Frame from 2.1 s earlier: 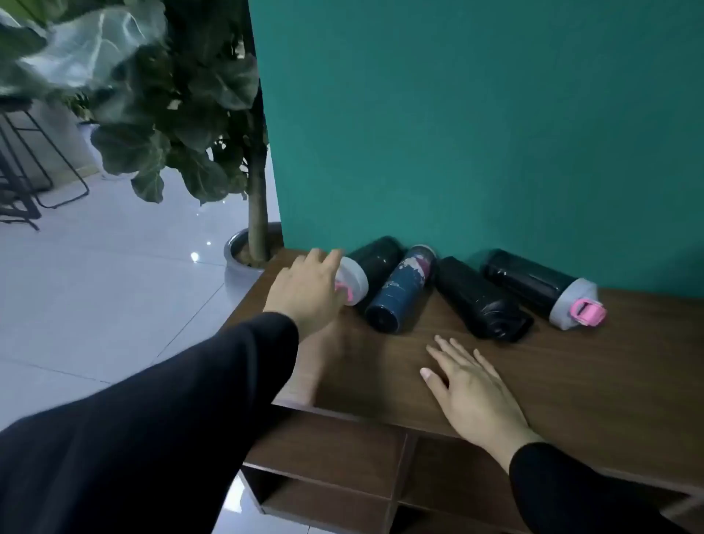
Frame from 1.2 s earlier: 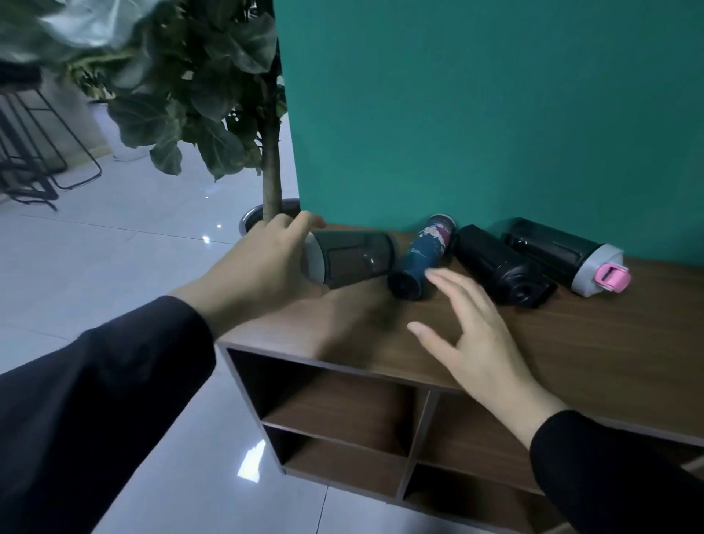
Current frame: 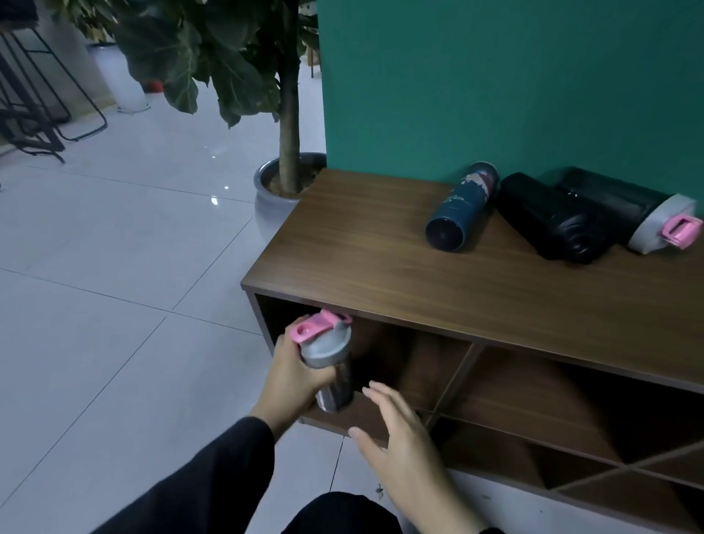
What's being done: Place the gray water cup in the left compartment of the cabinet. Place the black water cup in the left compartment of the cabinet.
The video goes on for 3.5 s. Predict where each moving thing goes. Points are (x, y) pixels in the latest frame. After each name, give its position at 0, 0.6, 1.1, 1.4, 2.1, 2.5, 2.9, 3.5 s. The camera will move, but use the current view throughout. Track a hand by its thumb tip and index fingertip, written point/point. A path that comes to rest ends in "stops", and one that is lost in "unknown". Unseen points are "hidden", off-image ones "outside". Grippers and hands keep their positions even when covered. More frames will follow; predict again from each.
translucent gray shaker with gray lid and pink cap: (328, 361) (332, 337) (333, 336) (336, 322) stops
all-black shaker bottle: (551, 218) (551, 218) (551, 218) (551, 218) (542, 210) (541, 207) (544, 216) (562, 193)
left hand: (339, 372)/(326, 321) (341, 355)/(324, 316) (343, 360)/(310, 311) (338, 372)/(327, 398) (459, 306)/(448, 291) (457, 248)/(414, 205) (456, 237)/(428, 199) (464, 233)/(433, 193)
right hand: (352, 425)/(357, 381) (420, 328)/(412, 314) (473, 301)/(470, 288) (571, 242)/(632, 250) (564, 197)/(568, 228) (568, 186)/(570, 219) (574, 204)/(606, 236) (587, 184)/(646, 194)

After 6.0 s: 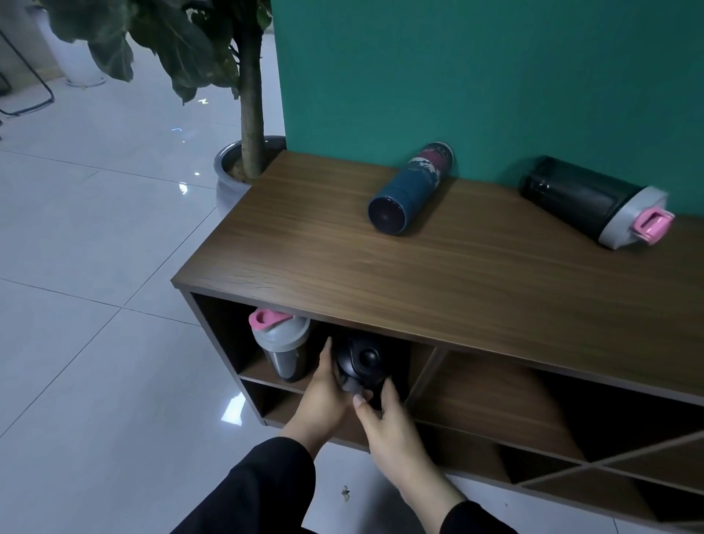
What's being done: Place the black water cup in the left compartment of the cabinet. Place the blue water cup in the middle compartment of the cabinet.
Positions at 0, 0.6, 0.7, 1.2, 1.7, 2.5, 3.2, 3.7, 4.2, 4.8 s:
blue patterned thermos: (410, 188) (410, 188) (410, 188) (420, 179) (558, 233) (511, 447) (465, 382) (458, 380) (455, 381) (467, 380)
left hand: (354, 392)/(328, 343) (392, 268)/(373, 241) (407, 242)/(375, 199) (423, 213)/(392, 188) (612, 237)/(602, 150) (527, 487)/(520, 418) (451, 415)/(466, 398) (454, 432)/(450, 406) (455, 427)/(460, 398) (480, 428)/(492, 438)
right hand: (352, 391)/(381, 365) (470, 274)/(458, 269) (478, 282)/(470, 267) (482, 284)/(473, 266) (556, 316)/(605, 186) (492, 486)/(515, 415) (450, 391)/(472, 366) (461, 410)/(478, 369) (470, 424)/(471, 378) (506, 446)/(501, 464)

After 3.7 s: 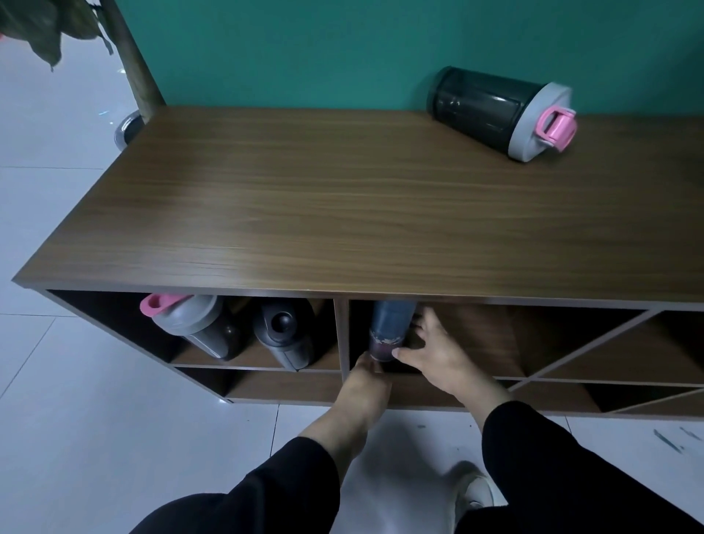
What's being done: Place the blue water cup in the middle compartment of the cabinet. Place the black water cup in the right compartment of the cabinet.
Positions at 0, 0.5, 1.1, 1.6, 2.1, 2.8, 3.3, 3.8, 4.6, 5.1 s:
black shaker with gray lid and pink cap: (502, 112) (502, 112) (502, 112) (502, 112) (501, 113) (572, 489) (513, 399) (492, 332) stops
left hand: (385, 378)/(384, 353) (387, 373)/(393, 343) (402, 371)/(417, 377) (388, 370)/(401, 373) (392, 360)/(402, 361) (465, 467)/(446, 413) (535, 457)/(497, 359) (497, 356)/(483, 302) (500, 378)/(484, 333) (494, 373)/(480, 327)
right hand: (393, 356)/(411, 311) (406, 367)/(407, 321) (410, 387)/(408, 405) (532, 137)/(610, 98) (497, 138)/(550, 81) outside/(614, 425) (492, 477)/(514, 366) (475, 345)/(508, 311) (490, 352)/(513, 321) (501, 361)/(511, 331)

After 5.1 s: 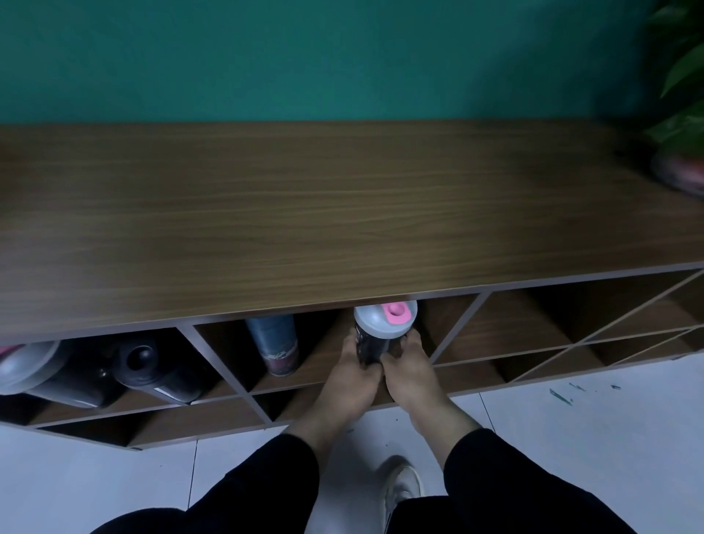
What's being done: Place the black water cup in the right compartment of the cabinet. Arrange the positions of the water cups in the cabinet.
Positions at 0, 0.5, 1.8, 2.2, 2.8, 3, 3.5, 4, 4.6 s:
translucent gray shaker with gray lid and pink cap: (49, 374) (49, 374) (49, 374) (49, 374) (49, 374) (49, 374) (49, 374) (42, 363) (50, 360)
all-black shaker bottle: (154, 370) (154, 370) (154, 370) (154, 370) (165, 364) stops
black shaker with gray lid and pink cap: (382, 330) (396, 325) stops
left hand: (378, 370)/(367, 327) (353, 381)/(355, 374) (295, 397)/(304, 395) (137, 412)/(136, 401) (160, 387)/(160, 352) (159, 382)/(163, 348) (37, 407)/(3, 405) (37, 404)/(17, 381) (45, 406)/(24, 393)
right hand: (386, 357)/(396, 326) (370, 377)/(359, 380) (305, 426)/(304, 426) (166, 425)/(175, 423) (169, 411)/(208, 352) (175, 408)/(212, 358) (119, 428)/(129, 385) (68, 388)/(70, 343) (86, 393)/(100, 351)

